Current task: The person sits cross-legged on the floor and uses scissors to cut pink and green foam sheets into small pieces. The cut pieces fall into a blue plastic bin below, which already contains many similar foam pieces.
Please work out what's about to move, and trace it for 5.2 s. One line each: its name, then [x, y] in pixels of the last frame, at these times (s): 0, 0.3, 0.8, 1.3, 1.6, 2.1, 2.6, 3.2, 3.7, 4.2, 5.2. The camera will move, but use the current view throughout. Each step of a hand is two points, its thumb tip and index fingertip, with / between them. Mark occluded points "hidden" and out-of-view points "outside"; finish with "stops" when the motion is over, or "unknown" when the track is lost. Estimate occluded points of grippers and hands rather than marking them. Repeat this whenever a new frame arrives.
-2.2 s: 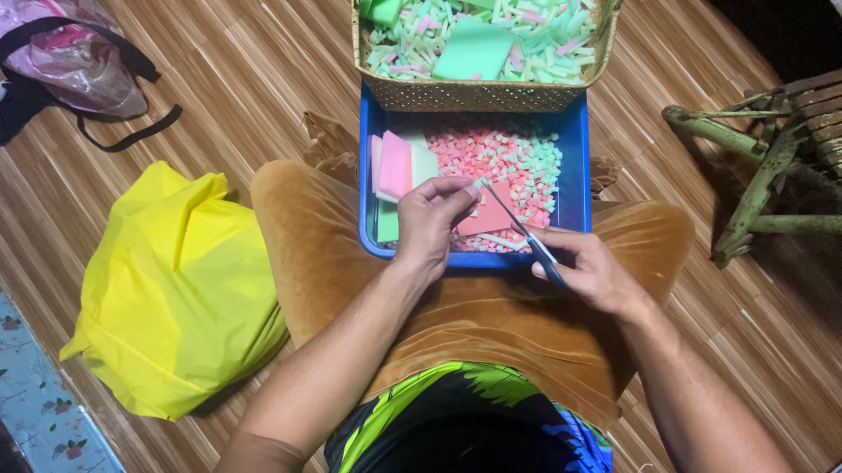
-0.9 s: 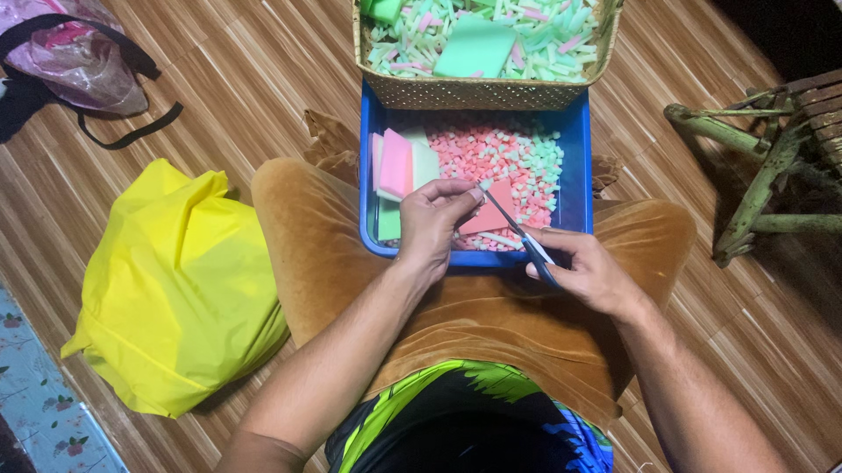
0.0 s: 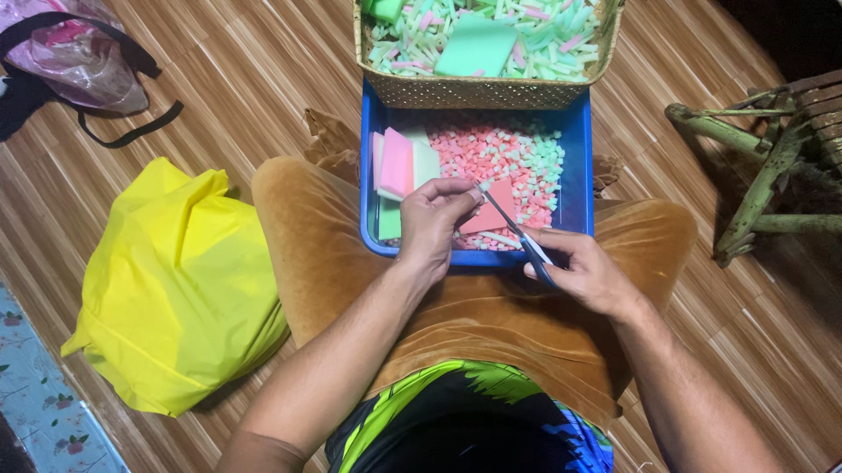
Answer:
blue-handled scissors: [521, 234] [520, 234] [526, 233] [518, 235] [525, 232] [516, 239] [513, 237] [557, 224] [594, 231] [606, 227] [595, 225]
pale foam strip: hidden hidden hidden hidden hidden hidden hidden [536, 235] hidden hidden [532, 188]
left hand: [476, 194]/[469, 185] [474, 193]/[469, 183] [469, 191]/[464, 179] [478, 195]/[469, 185] [465, 189]/[467, 181] [476, 197]/[463, 182] [476, 197]/[462, 182] [486, 176]/[484, 166] [537, 222]/[539, 215] [540, 234]/[541, 219] [515, 198]/[521, 189]
right hand: [528, 271]/[519, 230] [526, 271]/[517, 233] [530, 270]/[519, 228] [527, 269]/[515, 235] [531, 267]/[519, 230] [521, 274]/[512, 236] [521, 274]/[510, 243] [561, 257]/[557, 222] [592, 259]/[595, 260] [603, 257]/[606, 256] [595, 254]/[600, 261]

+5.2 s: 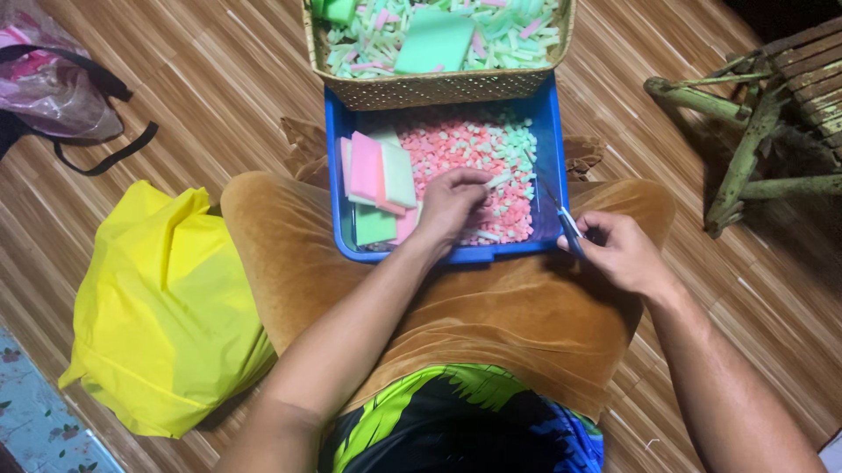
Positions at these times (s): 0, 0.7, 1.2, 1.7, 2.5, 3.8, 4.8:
blue-handled scissors: [562, 213] [507, 224] [499, 225] [510, 225] [497, 230] stops
pale foam strip: [496, 181] [443, 179] stops
left hand: [482, 193]/[487, 183] [440, 187]/[436, 181] [447, 193]/[441, 189] [443, 193]/[438, 188] [447, 190]/[443, 185] [440, 187]/[436, 177] [439, 192]/[436, 182]
right hand: [563, 242]/[570, 249] [515, 258]/[524, 255] [508, 261]/[519, 261] [515, 256]/[528, 260] [507, 263]/[520, 267] stops

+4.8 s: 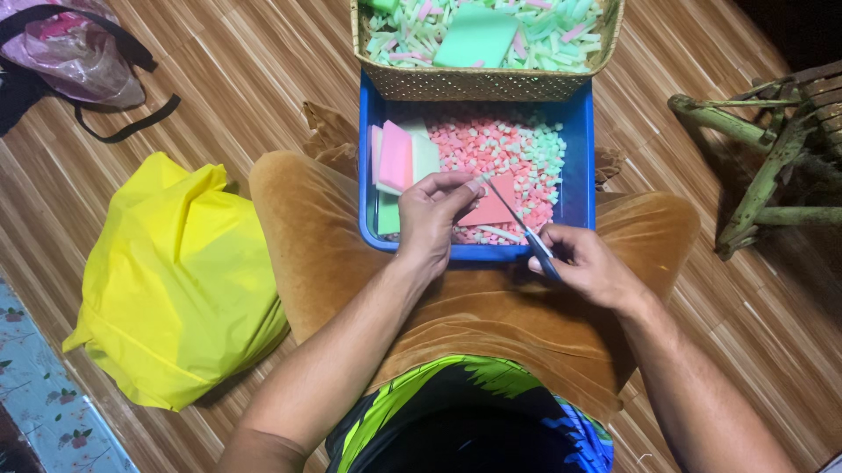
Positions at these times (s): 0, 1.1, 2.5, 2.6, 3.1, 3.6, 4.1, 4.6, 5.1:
blue-handled scissors: [526, 230] [524, 232] [523, 232] [524, 232] [524, 231] [524, 230] [549, 215] [561, 209] [561, 212]
left hand: [472, 188]/[469, 178] [479, 190]/[470, 181] [475, 189]/[467, 181] [474, 189]/[468, 180] [476, 188]/[468, 179] [475, 187]/[467, 181] [468, 168]/[464, 155] [511, 229]/[513, 220] [515, 236]/[515, 218]
right hand: [531, 264]/[542, 266] [529, 265]/[540, 267] [529, 266]/[540, 268] [527, 263]/[542, 268] [527, 264]/[541, 268] [533, 259]/[540, 268] [547, 247]/[556, 250] [562, 243]/[569, 239] [565, 241]/[570, 237]

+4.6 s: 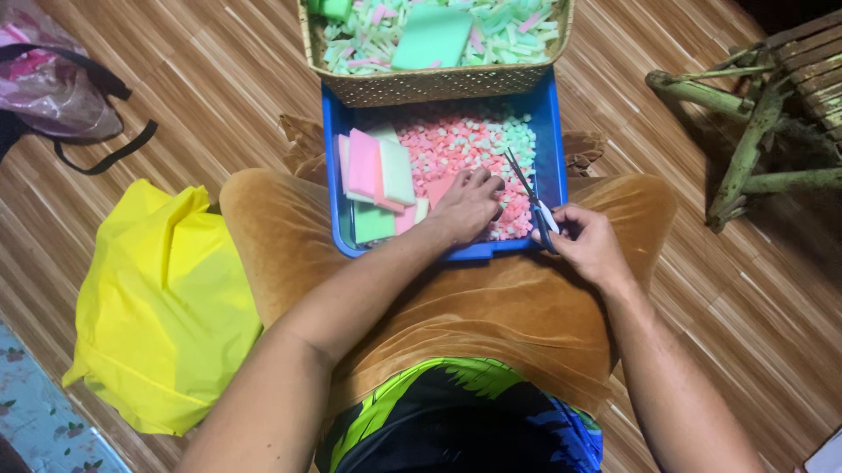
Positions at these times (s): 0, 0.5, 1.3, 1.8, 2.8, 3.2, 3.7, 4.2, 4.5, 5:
blue-handled scissors: [534, 201] [534, 204] [532, 205] [500, 219] [495, 221] [501, 220] [494, 225] [501, 219] [493, 224] [498, 221]
pale foam strip: hidden hidden [481, 181] [445, 177] stops
left hand: [488, 225]/[489, 215] [492, 232]/[492, 214] [482, 186]/[478, 181] [442, 180]/[441, 175] stops
right hand: [538, 235]/[545, 230] [540, 233]/[546, 228] [532, 239]/[540, 234] [507, 252]/[516, 243] [500, 256]/[515, 250] [507, 252]/[518, 250] [502, 259]/[517, 253] [506, 254]/[518, 252] [501, 261]/[515, 253] [504, 252]/[516, 250]

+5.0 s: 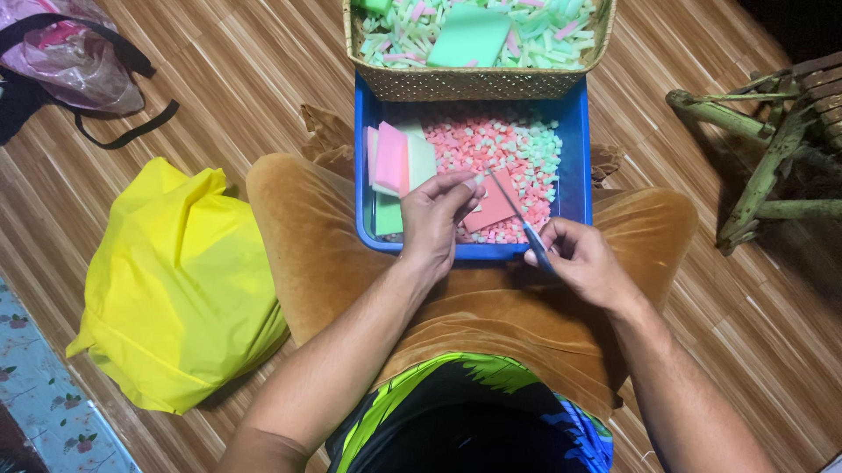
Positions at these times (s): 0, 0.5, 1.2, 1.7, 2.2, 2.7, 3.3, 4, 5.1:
left hand: [472, 183]/[472, 173] [477, 183]/[473, 175] [471, 186]/[466, 178] [470, 187]/[469, 177] [474, 187]/[467, 176] [473, 187]/[467, 178] [474, 189]/[467, 182] [461, 175]/[456, 159] [455, 187]/[448, 178]

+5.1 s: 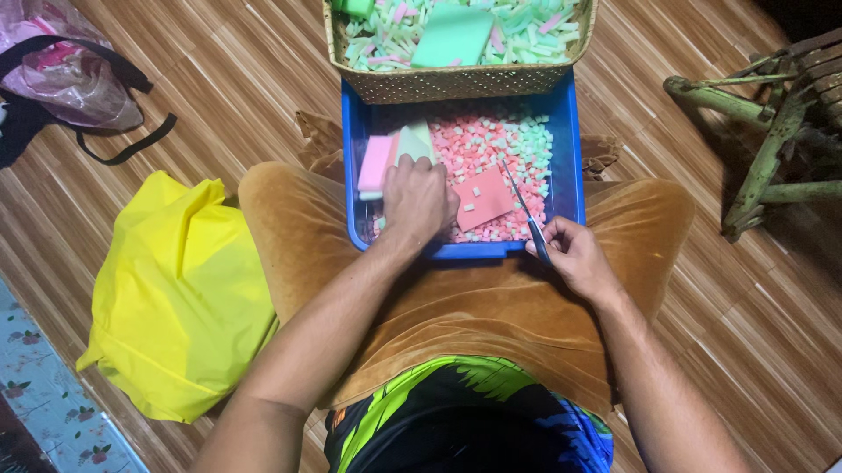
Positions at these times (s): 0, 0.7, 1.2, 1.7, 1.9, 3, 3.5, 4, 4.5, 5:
blue-handled scissors: [530, 218] [531, 217] [539, 213] [542, 208] [542, 207] [534, 242] [551, 245] [557, 243] [563, 242] [563, 238]
pale yellow-green foam sheet: hidden [426, 187] [443, 193] [423, 193] [414, 191] [455, 207] [457, 229] [463, 224] [476, 224] [475, 218]
bright pink foam sheet: [376, 163] [371, 152] [380, 152] [391, 152] [383, 164] stops
coral foam sheet: [480, 200] [480, 200] [480, 200] [467, 192] [475, 179] [475, 179] [475, 179] [475, 179] hidden hidden
left hand: [444, 190]/[437, 182] [403, 169]/[399, 159] [445, 204]/[442, 184] [404, 200]/[407, 181] [395, 197]/[398, 176] [450, 218]/[443, 206] [470, 222]/[472, 203] [465, 214]/[448, 171] [472, 224]/[462, 199] [471, 219]/[461, 196]
right hand: [528, 245]/[543, 250] [530, 246]/[542, 249] [537, 239]/[546, 245] [540, 238]/[548, 242] [540, 238]/[548, 242] [537, 278]/[551, 271] [569, 284]/[577, 275] [575, 279]/[584, 274] [581, 281]/[588, 272] [582, 275]/[591, 268]

